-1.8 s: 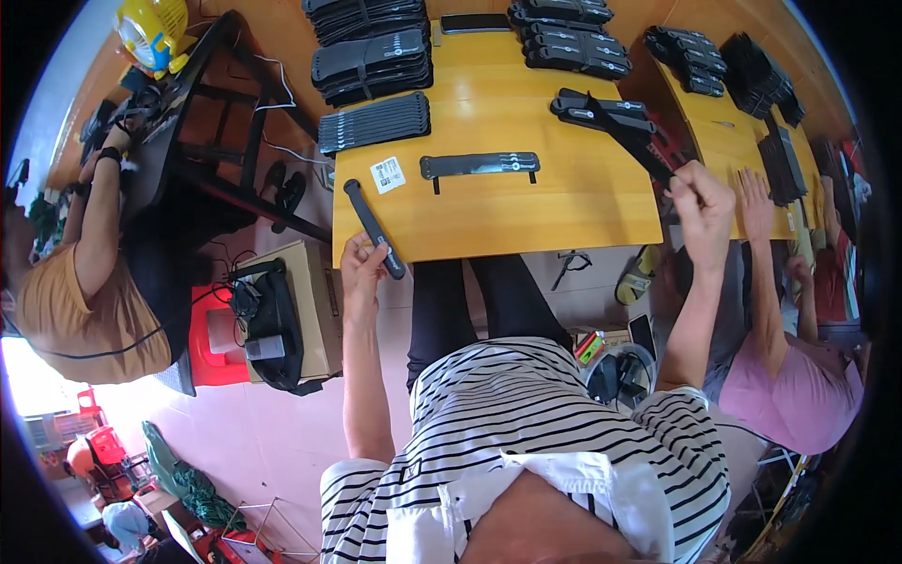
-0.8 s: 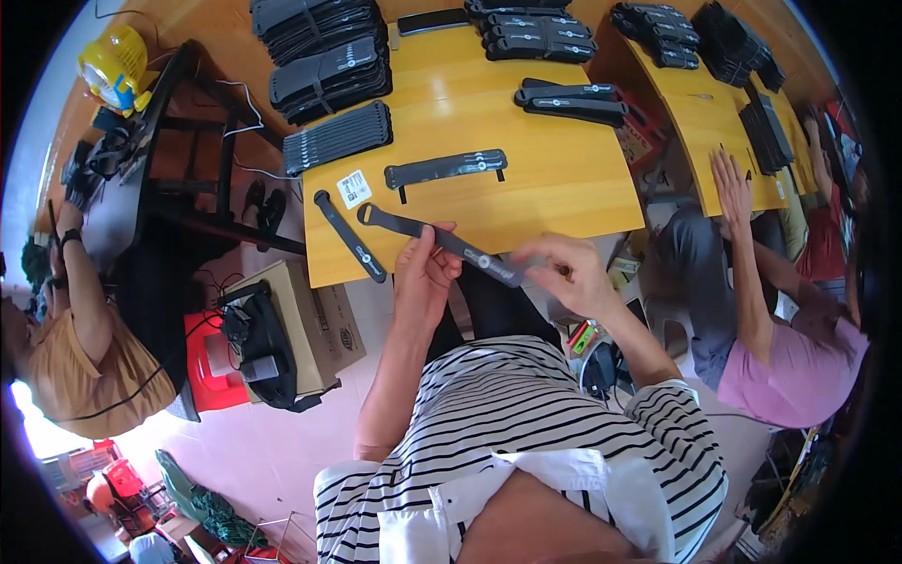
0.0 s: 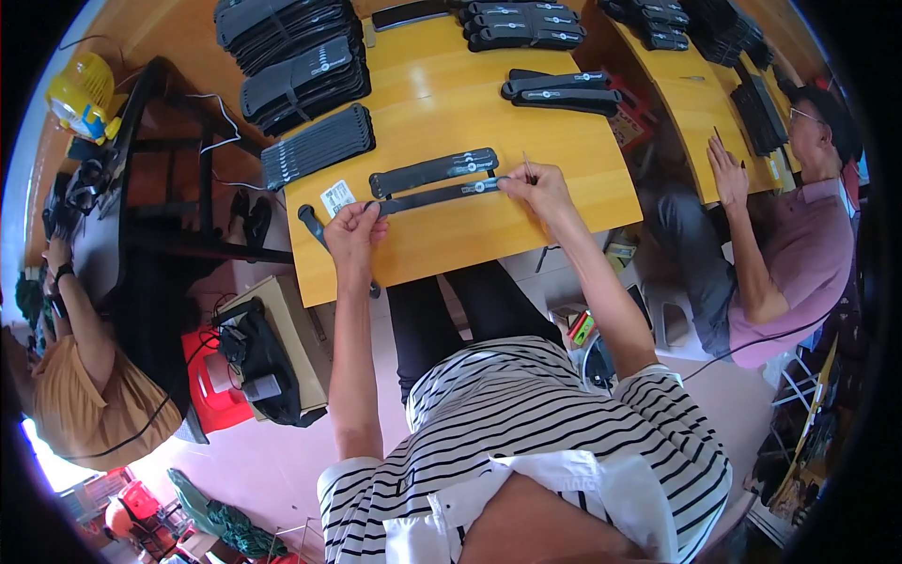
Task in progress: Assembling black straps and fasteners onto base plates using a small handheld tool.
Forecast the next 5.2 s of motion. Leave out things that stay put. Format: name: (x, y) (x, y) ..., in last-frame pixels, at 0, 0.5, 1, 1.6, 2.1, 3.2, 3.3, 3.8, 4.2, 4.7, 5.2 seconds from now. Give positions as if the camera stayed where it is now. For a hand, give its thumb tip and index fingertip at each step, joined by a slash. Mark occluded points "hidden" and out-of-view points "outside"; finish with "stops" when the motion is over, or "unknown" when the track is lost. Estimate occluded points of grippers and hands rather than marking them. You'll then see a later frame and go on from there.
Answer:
black strap with white logo: (430, 197) (438, 182) stops
small orange-handled pick tool: (527, 172) (519, 161) (520, 162) (519, 160) (516, 158) (514, 157) (514, 158) (510, 155) (531, 154) (479, 182) (447, 129)
left hand: (375, 204)/(375, 206) (380, 195)/(377, 200) (380, 194)/(377, 199) (380, 194)/(378, 201) (378, 194)/(377, 201) (377, 194)/(373, 201) (377, 195)/(371, 202) (376, 193)/(368, 200) (361, 190)/(356, 192) (461, 214)/(431, 170) (465, 220)/(445, 173)
right hand: (502, 184)/(507, 187) (496, 174)/(503, 178) (498, 170)/(503, 176) (499, 170)/(505, 177) (497, 168)/(505, 175) (498, 168)/(505, 176) (498, 169)/(506, 175) (499, 166)/(506, 170) (513, 160)/(511, 159) (481, 189)/(480, 165) (457, 135)/(453, 125)

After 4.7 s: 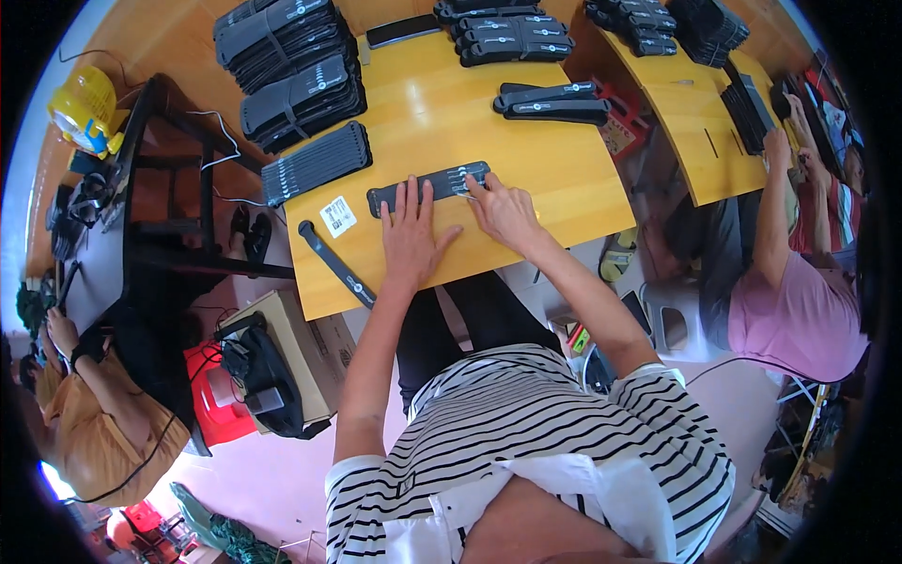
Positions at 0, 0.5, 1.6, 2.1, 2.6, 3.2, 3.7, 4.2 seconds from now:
thin stack of black straps: (338, 266) (338, 266) (338, 266) (359, 276) (355, 274) (345, 278) (341, 276) (335, 300)
small orange-handled pick tool: (472, 195) (440, 144) hidden hidden hidden (450, 298) stops
left hand: (456, 227)/(426, 184) (460, 232)/(440, 187) (357, 273)/(324, 276) (389, 281)/(387, 276) (391, 276)/(400, 263) (400, 282)/(399, 265) (402, 281)/(397, 265) (408, 286)/(396, 269)
right hand: (475, 202)/(473, 178) (450, 150)/(446, 140) (456, 215)/(447, 200) (412, 302)/(413, 290) (461, 292)/(444, 269) (455, 307)/(434, 270) (450, 306)/(429, 273) (453, 307)/(431, 266)

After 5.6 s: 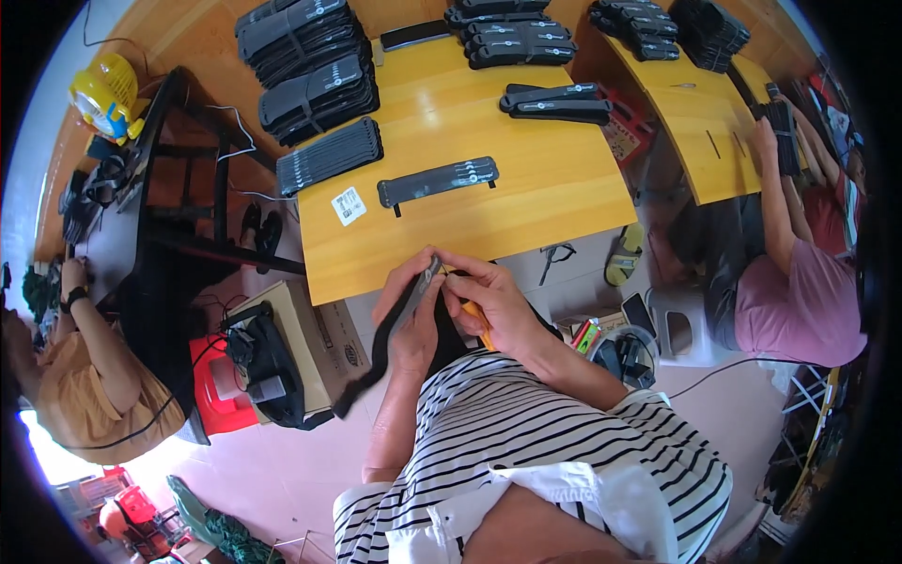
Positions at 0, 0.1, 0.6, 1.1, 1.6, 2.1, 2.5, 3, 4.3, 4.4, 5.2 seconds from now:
thin stack of black straps: (386, 330) (362, 303) (352, 296) (349, 277) (380, 262) (400, 284) (399, 268) (420, 259) (442, 245) (436, 256) (480, 255)
small orange-handled pick tool: (474, 313) (472, 308) (459, 284) (470, 304) (460, 299) (457, 303) (456, 296) hidden (465, 296) (466, 294) (576, 238)
left hand: (435, 277)/(423, 261) (434, 274)/(421, 257) (424, 274)/(420, 260) (424, 279)/(422, 263) (409, 282)/(423, 277) (427, 293)/(436, 305) (434, 301)/(443, 310) (433, 292)/(437, 319) (444, 295)/(452, 311) (443, 295)/(453, 310) (468, 304)/(469, 326)
right hand: (455, 281)/(437, 253) (454, 281)/(439, 256) (459, 282)/(449, 258) (459, 287)/(448, 273) (465, 303)/(444, 290) (466, 299)/(439, 285) (466, 304)/(438, 291) (470, 310)/(440, 280) (473, 303)/(448, 282) (471, 305)/(447, 282) (479, 313)/(496, 295)

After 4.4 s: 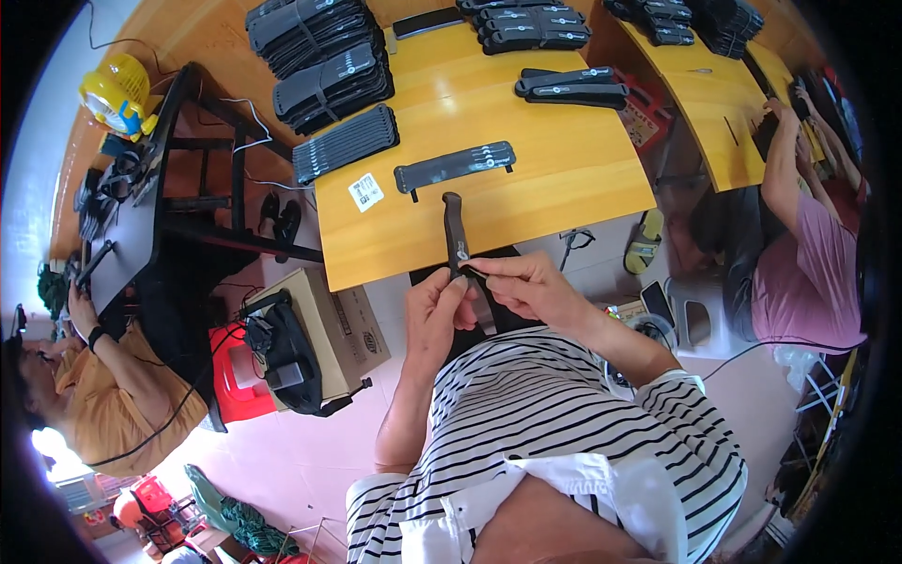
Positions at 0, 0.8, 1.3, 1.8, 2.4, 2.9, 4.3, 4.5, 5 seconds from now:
thin stack of black straps: (455, 240) (499, 238) (504, 266) (355, 260) (359, 236) stops
black strap with white logo: hidden hidden (604, 178) (643, 192) (581, 164) (480, 257) (460, 178) stops
small orange-handled pick tool: (485, 278) (597, 223) (647, 198) hidden hidden hidden (535, 157) stops
left hand: (462, 279)/(472, 294) (487, 288)/(488, 310) (436, 316)/(435, 339) (356, 314)/(370, 319) (382, 273)/(416, 279) (429, 249)/(484, 247) (408, 191)/(405, 193) stops
right hand: (490, 289)/(466, 266) (498, 298)/(515, 280) (644, 137)/(660, 160) (688, 154)/(693, 173) (644, 169)/(636, 153) (565, 249)/(541, 242) (515, 166)/(525, 176) stops

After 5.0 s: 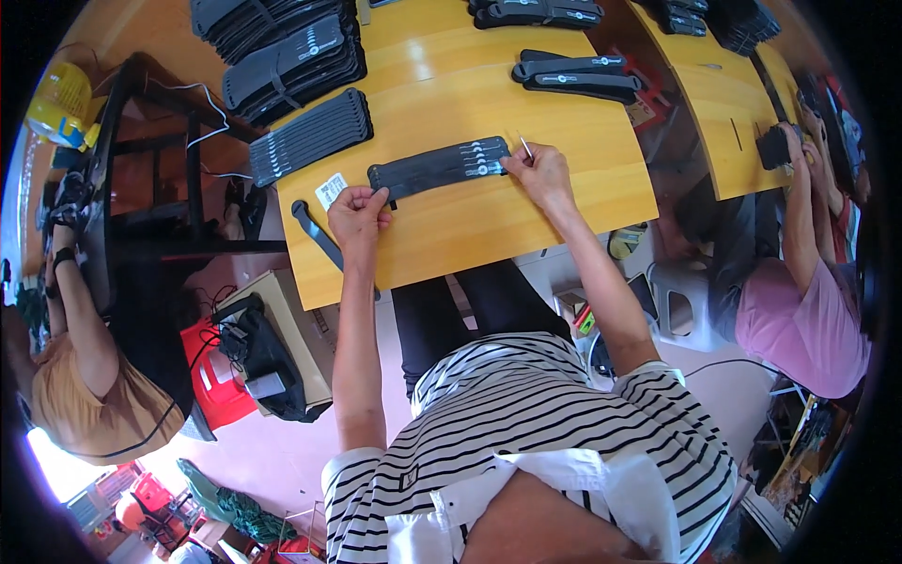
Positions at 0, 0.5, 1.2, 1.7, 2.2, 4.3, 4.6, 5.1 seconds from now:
thin stack of black straps: (327, 245) (327, 245) (327, 245) (327, 245) (327, 245) (332, 246) (333, 280) (377, 301)
small orange-handled pick tool: (528, 151) (525, 151) (523, 149) (522, 149) (521, 143) hidden hidden (485, 342)
right hand: (504, 161)/(516, 169) (503, 160)/(516, 169) (504, 158)/(516, 166) (504, 159)/(515, 165) (503, 156)/(516, 159) (580, 199)/(577, 184) (458, 292)/(456, 276) (444, 302)/(442, 293)

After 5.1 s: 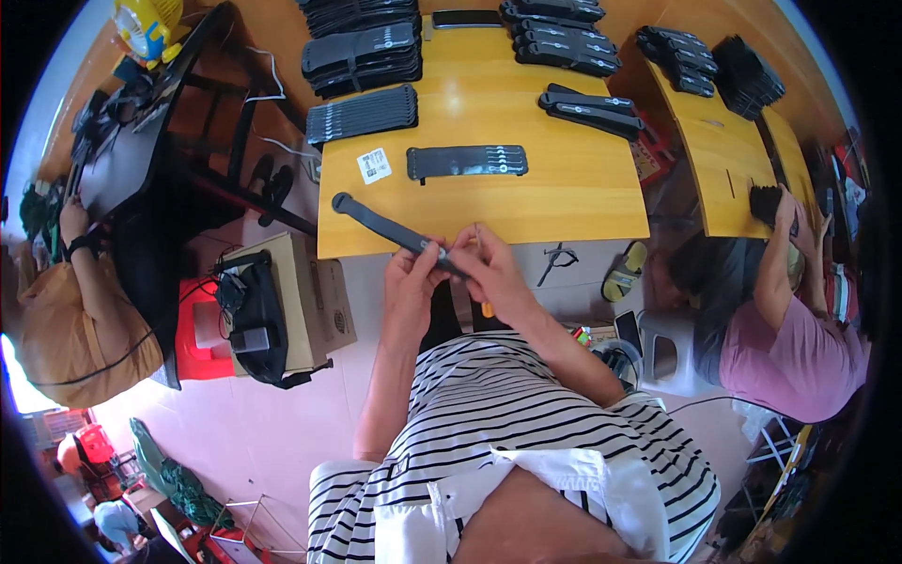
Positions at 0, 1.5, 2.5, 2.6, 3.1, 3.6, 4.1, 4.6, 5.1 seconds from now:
thin stack of black straps: (400, 235) (371, 276) (369, 239) (375, 236) (387, 224) (396, 219) (403, 229) (456, 247) (486, 264)
small orange-handled pick tool: (485, 302) (481, 254) (473, 272) (471, 279) (482, 283) (493, 287) (504, 292) (509, 278) (514, 264)
left hand: (426, 241)/(435, 239) (457, 250)/(444, 230) (436, 255)/(431, 242) (430, 257)/(429, 244) (431, 251)/(439, 250) (453, 265)/(453, 267) (460, 274)/(453, 293) (466, 274)/(458, 304) (487, 285)/(468, 316)
right hand: (456, 254)/(455, 250) (487, 255)/(470, 226) (477, 271)/(462, 246) (476, 279)/(456, 252) (466, 275)/(444, 247) (468, 273)/(444, 255) (481, 275)/(453, 259) (475, 296)/(488, 284) (496, 289)/(516, 306)

